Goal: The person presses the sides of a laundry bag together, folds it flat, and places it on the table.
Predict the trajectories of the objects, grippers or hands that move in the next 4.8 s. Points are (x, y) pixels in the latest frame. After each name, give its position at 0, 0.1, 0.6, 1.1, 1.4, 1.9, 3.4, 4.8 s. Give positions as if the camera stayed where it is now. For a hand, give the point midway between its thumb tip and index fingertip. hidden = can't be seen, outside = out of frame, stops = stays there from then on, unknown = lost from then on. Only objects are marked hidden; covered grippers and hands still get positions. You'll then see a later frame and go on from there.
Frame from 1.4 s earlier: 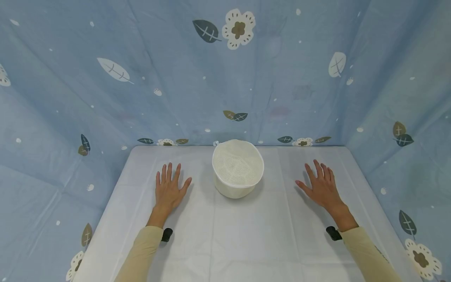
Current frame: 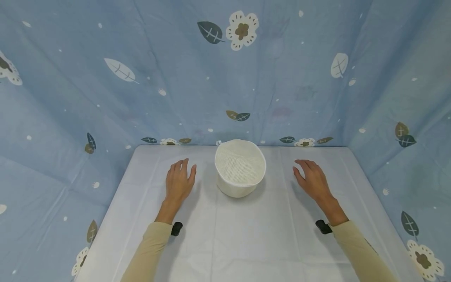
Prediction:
white mesh laundry bag: (240, 167) (240, 167) (240, 167) (240, 167) (240, 167) (240, 167) (247, 174) (260, 191)
left hand: (189, 164) (190, 163) (195, 160) (201, 157) (205, 157) (212, 157) (222, 167) (233, 185)
right hand: (296, 167) (294, 166) (288, 163) (280, 161) (275, 161) (266, 161) (271, 169) (285, 186)

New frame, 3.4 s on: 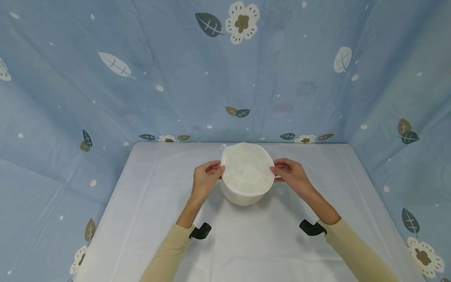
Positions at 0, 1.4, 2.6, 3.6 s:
white mesh laundry bag: (247, 172) (260, 189) (257, 197) (255, 200)
left hand: (222, 165) (233, 184) (232, 192) (236, 196)
right hand: (271, 166) (285, 184) (280, 194) (275, 197)

